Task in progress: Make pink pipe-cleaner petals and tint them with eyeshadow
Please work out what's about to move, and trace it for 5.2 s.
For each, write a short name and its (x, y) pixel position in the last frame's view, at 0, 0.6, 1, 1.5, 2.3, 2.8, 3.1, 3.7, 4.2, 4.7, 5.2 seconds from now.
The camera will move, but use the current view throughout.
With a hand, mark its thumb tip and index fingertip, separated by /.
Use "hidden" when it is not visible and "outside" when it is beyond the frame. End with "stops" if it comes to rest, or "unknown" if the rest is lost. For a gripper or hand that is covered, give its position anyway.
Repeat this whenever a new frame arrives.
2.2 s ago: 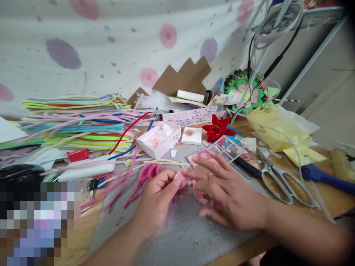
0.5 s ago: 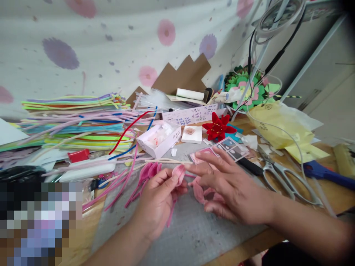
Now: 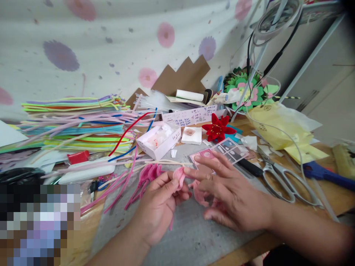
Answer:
light pink pipe-cleaner petal: (179, 177) (180, 175) (181, 175) (185, 179) (185, 182) (184, 179) (183, 179) (178, 173) (178, 173) (181, 177) (181, 178)
left hand: (182, 178)/(183, 182) (181, 175)/(185, 177) (183, 176)/(185, 181) (188, 179)/(190, 183) (187, 181)/(188, 187) (185, 179)/(187, 185) (185, 178)/(186, 182) (180, 174)/(180, 176) (180, 174)/(180, 177) (182, 177)/(184, 182) (183, 181)/(184, 185)
right hand: (202, 223)/(196, 195) (213, 167)/(210, 163) (208, 171)/(207, 164) (207, 171)/(207, 162) (204, 218)/(200, 191) (204, 223)/(199, 193) (206, 225)/(200, 196) (215, 168)/(215, 166) (211, 171)/(210, 166) (204, 228)/(198, 198) (206, 231)/(199, 200)

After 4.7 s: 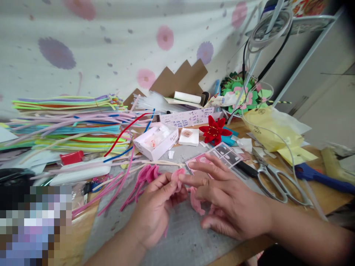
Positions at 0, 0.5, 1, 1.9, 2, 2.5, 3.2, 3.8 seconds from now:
light pink pipe-cleaner petal: (177, 177) (178, 178) (178, 180) (183, 181) (180, 181) (179, 183) (176, 191) (176, 183)
left hand: (178, 178)/(180, 182) (180, 181)/(181, 185) (179, 180)/(182, 187) (179, 180)/(179, 181) (178, 178)/(176, 181) (182, 180)/(180, 185) (180, 184)/(175, 195) (179, 176)/(175, 184)
right hand: (200, 228)/(195, 198) (202, 231)/(196, 200) (201, 232)/(193, 197) (212, 169)/(212, 166) (210, 172)/(209, 167) (202, 208)/(196, 192) (200, 219)/(192, 202) (210, 171)/(208, 167)

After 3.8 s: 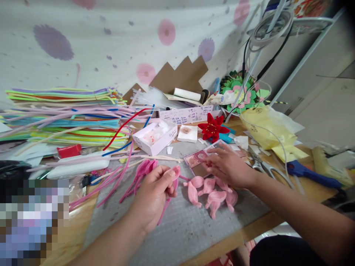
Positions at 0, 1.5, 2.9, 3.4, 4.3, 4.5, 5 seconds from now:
light pink pipe-cleaner petal: (175, 176) (175, 182) (175, 173) (176, 171) (175, 166) (175, 169) (177, 168)
left hand: (178, 170)/(174, 177) (177, 179)/(175, 193) (176, 171)/(176, 186) (176, 171)/(177, 184) (174, 170)/(175, 182) (175, 171)/(177, 182) (175, 173)/(177, 183)
right hand: (208, 167)/(206, 163) (201, 225)/(197, 200) (191, 200)/(188, 184) (193, 203)/(190, 188) (196, 188)/(192, 175) (189, 204)/(187, 187) (195, 207)/(193, 189)

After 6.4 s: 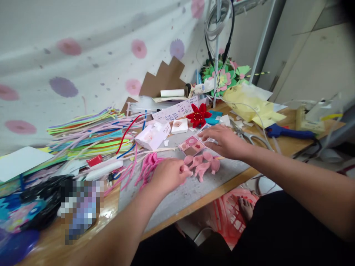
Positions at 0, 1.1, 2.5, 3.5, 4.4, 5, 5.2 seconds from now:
light pink pipe-cleaner petal: (187, 171) (172, 155) (168, 159) (164, 155) (166, 158) stops
left hand: (189, 174)/(184, 174) (170, 156)/(164, 158) (167, 155)/(162, 157) (165, 152)/(163, 156) (167, 154)/(165, 163) (174, 157)/(173, 163) (173, 157)/(171, 165)
right hand: (205, 143)/(203, 143) (191, 147)/(191, 145) (178, 170)/(175, 164) (191, 149)/(192, 148) (176, 173)/(174, 164) stops

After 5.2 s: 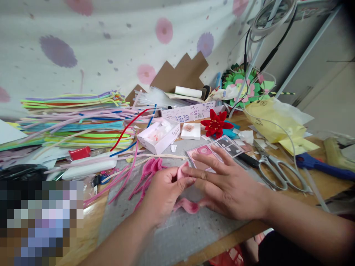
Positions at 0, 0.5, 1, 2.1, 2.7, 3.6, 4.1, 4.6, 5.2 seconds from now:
light pink pipe-cleaner petal: (182, 172) (182, 172) (184, 173) (184, 173) (187, 176) (183, 172) (183, 170) (181, 171) (187, 178)
left hand: (195, 176)/(187, 185) (187, 172)/(187, 188) (185, 172)/(188, 188) (185, 169)/(185, 187) (191, 172)/(187, 192) (181, 172)/(183, 187) (181, 169)/(183, 187) (181, 169)/(184, 183) (182, 178)/(190, 181)
right hand: (199, 202)/(192, 186) (195, 206)/(191, 186) (200, 199)/(197, 179) (203, 194)/(198, 177) (207, 200)/(202, 181) (202, 202)/(198, 189) (205, 194)/(199, 178) (222, 184)/(208, 181) (211, 166)/(210, 162)

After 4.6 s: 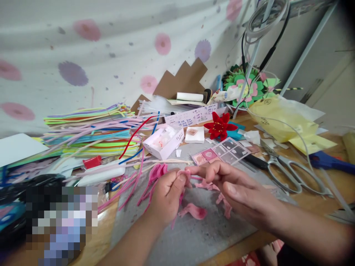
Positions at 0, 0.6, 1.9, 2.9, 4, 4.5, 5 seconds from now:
light pink pipe-cleaner petal: (185, 176) (191, 183) (193, 180) (195, 191) (194, 188) (193, 192) (191, 190)
left hand: (185, 174)/(189, 188) (187, 183)/(195, 186) (189, 181)/(195, 184) (192, 189)/(196, 185) (190, 187)/(195, 180) (190, 189)/(195, 182) (189, 188)/(194, 184)
right hand: (224, 189)/(211, 186) (216, 170)/(215, 166) (221, 189)/(217, 177) (237, 249)/(227, 214) (236, 209)/(223, 189) (250, 253)/(229, 217) (242, 249)/(226, 215)

